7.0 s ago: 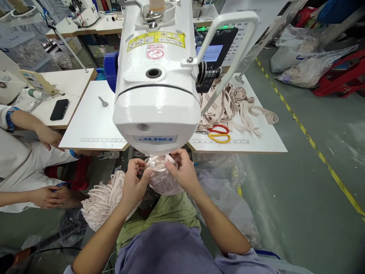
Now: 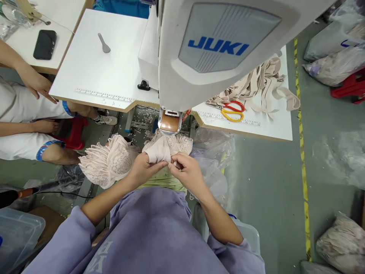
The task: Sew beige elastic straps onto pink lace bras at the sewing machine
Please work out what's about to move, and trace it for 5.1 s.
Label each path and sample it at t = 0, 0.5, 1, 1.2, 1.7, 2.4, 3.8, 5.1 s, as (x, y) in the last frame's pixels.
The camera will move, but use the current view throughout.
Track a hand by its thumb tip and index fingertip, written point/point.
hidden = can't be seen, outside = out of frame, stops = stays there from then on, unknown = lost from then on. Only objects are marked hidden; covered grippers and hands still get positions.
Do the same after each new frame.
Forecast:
pink lace bra: (165, 148) (167, 147) (169, 147) (170, 147) (171, 146) (157, 137) (159, 129) (156, 128)
left hand: (167, 163)/(163, 169) (167, 158)/(169, 157) (171, 161)/(170, 166) (170, 158)/(166, 164) (173, 153)/(167, 157) unknown
right hand: (170, 164)/(172, 168) (178, 158)/(175, 157) (175, 162)/(177, 159) (174, 160)/(173, 157) (172, 156)/(169, 158) (177, 134)/(177, 136) (184, 127)/(173, 126) unknown

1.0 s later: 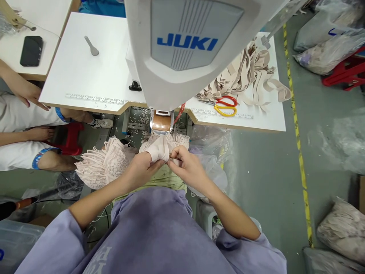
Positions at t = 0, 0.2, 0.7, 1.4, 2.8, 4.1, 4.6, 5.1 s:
pink lace bra: (163, 148) (164, 147) (165, 146) (148, 138) (151, 130) (148, 129) (151, 132) (153, 130)
left hand: (165, 161)/(165, 166) (165, 159)/(161, 165) (167, 153)/(162, 158) unknown
right hand: (170, 162)/(172, 159) (168, 160)/(168, 157) (167, 157)/(164, 158) (168, 134)/(168, 137) (175, 127)/(165, 127) unknown

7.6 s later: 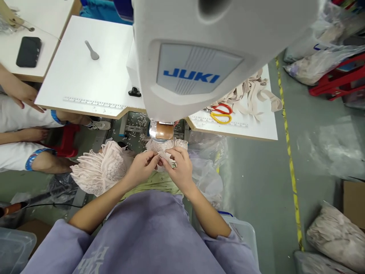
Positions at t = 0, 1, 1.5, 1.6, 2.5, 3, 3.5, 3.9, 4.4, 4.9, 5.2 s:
pink lace bra: (165, 152) (167, 155) (161, 156) (159, 156) (154, 152) (155, 151) (155, 154) (156, 158) (165, 162) (152, 149) (152, 143)
red and yellow scissors: (220, 113) (215, 110) (187, 176) (179, 177) (170, 174) (167, 172) (180, 171) (225, 110) stops
left hand: (159, 157)/(160, 165) (154, 153)/(152, 163) (151, 152)/(152, 161) (151, 153)/(153, 163) (145, 153)/(147, 161) (148, 155)/(149, 163) (145, 153)/(143, 163) (151, 161)/(154, 171) (160, 176)/(164, 161) (165, 183)/(161, 153) (160, 156)/(163, 136)
right hand: (163, 158)/(164, 151) (221, 112)/(217, 102) (190, 182)/(189, 169) (180, 183)/(180, 171) (172, 183)/(170, 169) (166, 177)/(165, 165) (179, 174)/(177, 167) (185, 148)/(187, 134) (188, 150)/(187, 157) (171, 138)/(173, 139) (172, 121)/(171, 116)

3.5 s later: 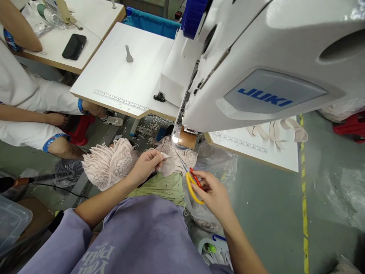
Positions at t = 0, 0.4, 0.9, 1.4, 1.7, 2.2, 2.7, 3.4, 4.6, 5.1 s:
pink lace bra: (174, 158) (176, 162) (181, 168) (174, 153) (174, 146) (173, 143) (175, 143) (174, 144) (181, 146) (191, 169)
red and yellow scissors: (192, 180) (250, 130) stops
left hand: (165, 155)/(161, 164) (172, 164)/(171, 174) (176, 181)/(178, 167) (180, 189)/(181, 159) (179, 161)/(187, 142) (177, 157)/(184, 136) (177, 157)/(186, 136) (173, 156)/(180, 136) (177, 156)/(172, 127) (192, 204)/(197, 172)
right hand: (193, 184)/(191, 176) (206, 159)/(210, 145) (208, 161)/(204, 169) (197, 146)/(197, 147) (198, 130)/(197, 125) (195, 122)/(192, 119) (198, 123)/(196, 119) (209, 120)/(204, 119) (198, 140)/(200, 139) (205, 169)/(198, 172)

